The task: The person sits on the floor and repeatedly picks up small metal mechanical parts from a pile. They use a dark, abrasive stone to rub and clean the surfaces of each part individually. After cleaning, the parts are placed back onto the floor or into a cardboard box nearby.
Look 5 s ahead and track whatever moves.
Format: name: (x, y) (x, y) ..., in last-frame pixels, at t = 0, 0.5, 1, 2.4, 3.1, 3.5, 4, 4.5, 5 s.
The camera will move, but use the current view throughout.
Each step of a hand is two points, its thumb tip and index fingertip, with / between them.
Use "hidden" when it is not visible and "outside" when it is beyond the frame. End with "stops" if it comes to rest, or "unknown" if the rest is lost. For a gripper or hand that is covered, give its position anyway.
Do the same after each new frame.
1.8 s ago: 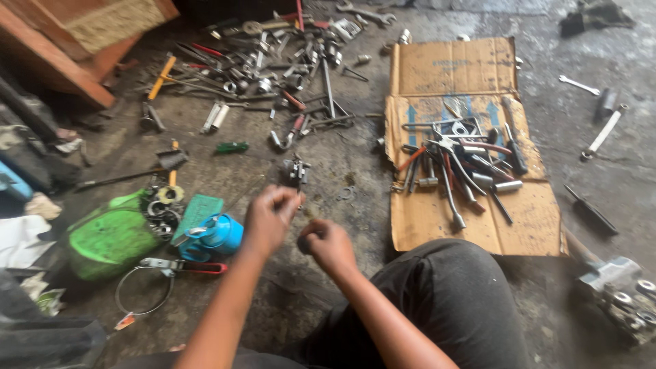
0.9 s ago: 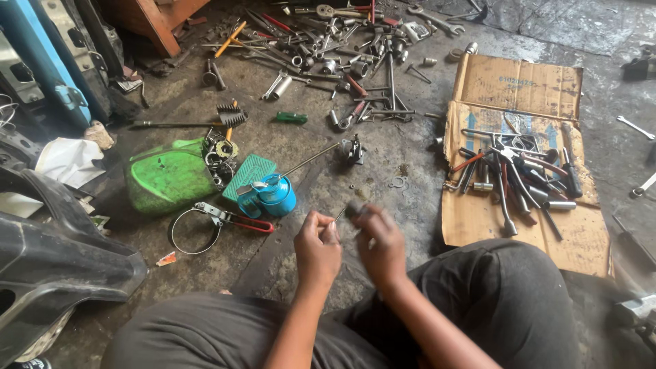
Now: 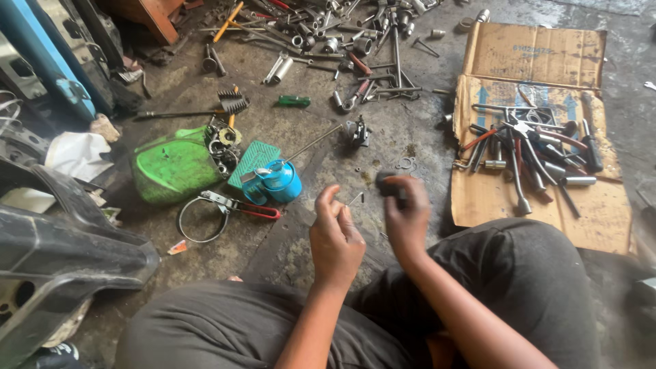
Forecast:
dark abrasive stone: (388, 183) (375, 201) (387, 190) (361, 218) (390, 189) (366, 194) (360, 208) (362, 196) (379, 189)
thin silver hex key: (355, 199) (315, 202) (348, 194) (338, 204) (327, 202) (353, 214) (351, 209) (343, 209) (346, 213)
left hand: (343, 209)/(335, 186) (322, 205)/(318, 195) (328, 201)/(325, 194) (351, 204)/(353, 199) (331, 202)/(331, 204) (338, 211)/(339, 209) (330, 205)/(333, 205) (322, 203)/(324, 204) (325, 208)/(325, 202)
right hand: (388, 195)/(389, 179) (385, 213)/(378, 197) (408, 182)/(405, 181) (366, 201)/(358, 204) (388, 185)/(388, 179) (363, 199)/(366, 193) (372, 200)/(369, 197) (380, 193)/(378, 189) (397, 195)/(396, 191)

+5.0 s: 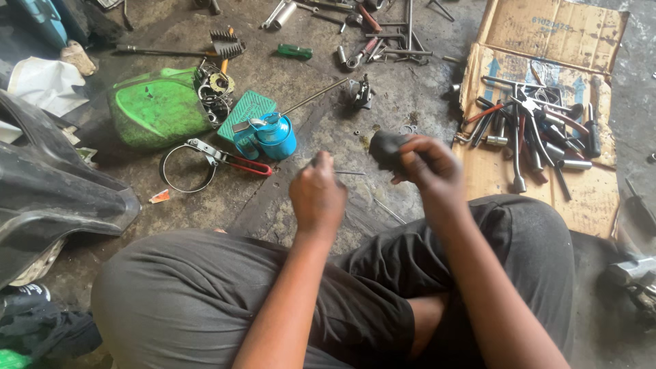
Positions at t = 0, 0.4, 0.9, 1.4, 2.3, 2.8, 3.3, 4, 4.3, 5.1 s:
dark abrasive stone: (387, 150) (384, 156) (378, 161) (373, 163) (359, 157) (357, 156) (359, 152) stops
thin silver hex key: (350, 173) (352, 164) (351, 156) (466, 134) hidden hidden hidden hidden hidden hidden
left hand: (328, 166)/(328, 159) (342, 162)/(340, 151) (331, 145)/(329, 137) (451, 119)/(452, 127) (373, 88)/(361, 85) (354, 90)/(355, 86) (331, 88)/(326, 81) (358, 90)/(354, 66) (354, 80)/(353, 69) (351, 86)/(352, 63)
right hand: (406, 159)/(405, 154) (388, 154)/(386, 149) (383, 160)/(382, 155) (374, 159)/(374, 156) (362, 155)/(360, 150) (362, 156)/(359, 151) (363, 153)/(360, 147) stops

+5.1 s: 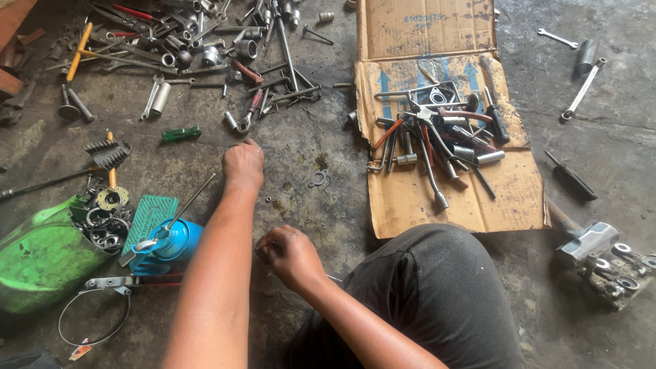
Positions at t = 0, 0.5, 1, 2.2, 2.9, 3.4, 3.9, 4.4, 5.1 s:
dark abrasive stone: (263, 252) (269, 252) (278, 251) (244, 250) (251, 262) (266, 257) (241, 276) (233, 269) (283, 252)
slim silver socket: hidden (238, 174) (254, 271) (239, 269) (219, 283) (240, 265) (239, 279) (241, 268) (275, 270)
left hand: (250, 164)/(243, 141) (243, 173)/(238, 175) (249, 279)/(261, 280) (236, 283)/(232, 269) (207, 281)/(215, 274) (243, 273)/(242, 255) (241, 284)/(244, 276) (227, 274)/(249, 295) (268, 285)/(268, 277)
right hand: (270, 251)/(265, 245) (275, 248)/(269, 243) (281, 245)/(279, 240) (254, 269)/(250, 261) (263, 274)/(260, 265) (272, 262)/(271, 251) (260, 288)/(254, 285) (254, 288)/(251, 289) (302, 242)/(300, 235)

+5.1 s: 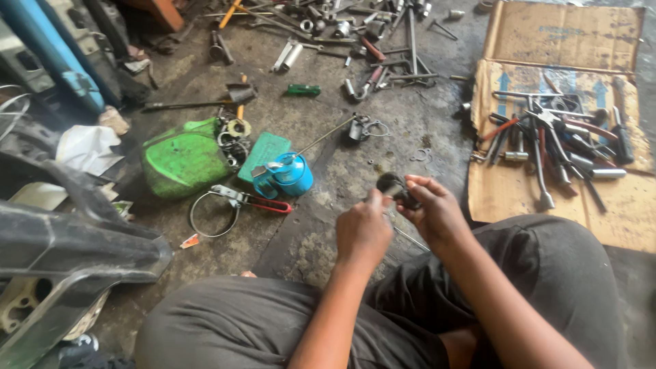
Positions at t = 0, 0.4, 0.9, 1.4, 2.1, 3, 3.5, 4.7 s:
dark abrasive stone: (393, 187) (405, 188) (382, 182) (379, 188) hidden (410, 197) (393, 201) (378, 202)
slim silver socket: (388, 195) (395, 194) (540, 143) hidden hidden hidden hidden hidden
large dark hex key: hidden hidden hidden hidden hidden (350, 230) (347, 216) (332, 194)
left hand: (381, 205)/(380, 199) (400, 193)/(390, 201) (545, 156)/(542, 142) (404, 106)/(401, 104) (414, 65)/(411, 62) (341, 221)/(345, 220) (346, 216)/(346, 214) (322, 180)/(320, 182)
right hand: (414, 180)/(411, 176) (415, 180)/(413, 177) (392, 178)/(390, 176) (377, 182)/(375, 181) (376, 198)/(379, 194) (425, 194)/(421, 186) (403, 200)/(401, 192) (381, 204)/(383, 186)

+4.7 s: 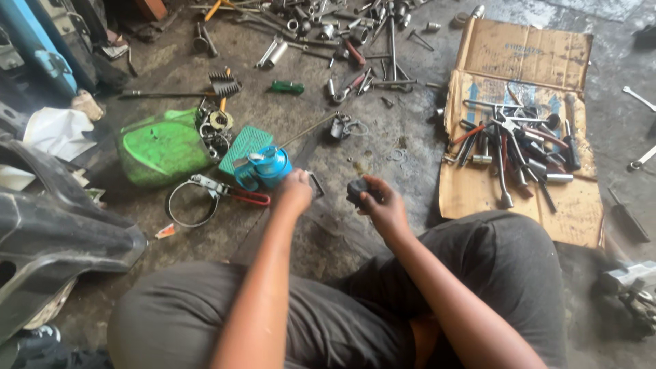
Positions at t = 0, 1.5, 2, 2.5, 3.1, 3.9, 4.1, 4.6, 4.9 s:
dark abrasive stone: (359, 193) (321, 172) (356, 157) (333, 162) (374, 147) (354, 149) (348, 146) (358, 151) (357, 148)
large dark hex key: (317, 186) (311, 166) (327, 159) (344, 152) (336, 145) (339, 147) (334, 143) (337, 137) (335, 134)
left hand: (307, 172)/(305, 174) (303, 164)/(302, 177) (296, 154)/(300, 171) (316, 147)/(321, 163) (308, 142)/(317, 159) (333, 146)/(333, 155) (331, 146)/(333, 154) (343, 146)/(345, 155) (344, 144)/(349, 157)
right hand: (361, 194)/(364, 178) (318, 179)/(323, 168) (357, 158)/(363, 149) (344, 161)/(339, 148) (398, 142)/(386, 141) (352, 159)/(361, 134) (353, 158)/(359, 131) (353, 160)/(361, 141) (354, 157)/(360, 139)

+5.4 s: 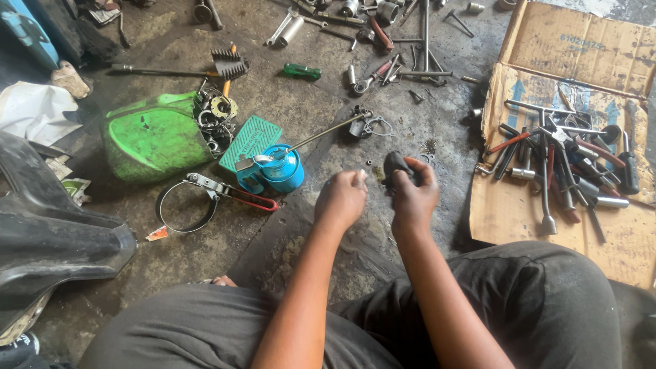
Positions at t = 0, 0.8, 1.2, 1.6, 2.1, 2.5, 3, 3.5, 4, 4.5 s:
dark abrasive stone: (397, 168) (375, 181) (379, 171) (387, 182) (385, 189) (385, 183) (394, 180) (388, 190) (364, 178) (363, 182)
large dark hex key: (361, 175) (359, 180) (363, 174) (364, 173) (364, 173) (368, 166) (366, 166) (374, 169) (489, 178) (644, 191)
left hand: (363, 171)/(362, 188) (353, 179)/(364, 171) (357, 174)/(357, 171) (351, 176)/(354, 172) (354, 174)/(354, 175) (358, 165)/(355, 166) (359, 168)/(356, 171) (384, 183)/(381, 176) (587, 165)/(597, 139) (373, 106)/(366, 104)
right hand: (397, 173)/(405, 161) (378, 179)/(380, 168) (383, 175)/(386, 162) (402, 182)/(396, 176) (395, 184)/(390, 180) (389, 185)/(389, 178) (410, 182)/(406, 174) (394, 178)/(385, 180) (380, 176)/(377, 176) (373, 180)/(368, 176)

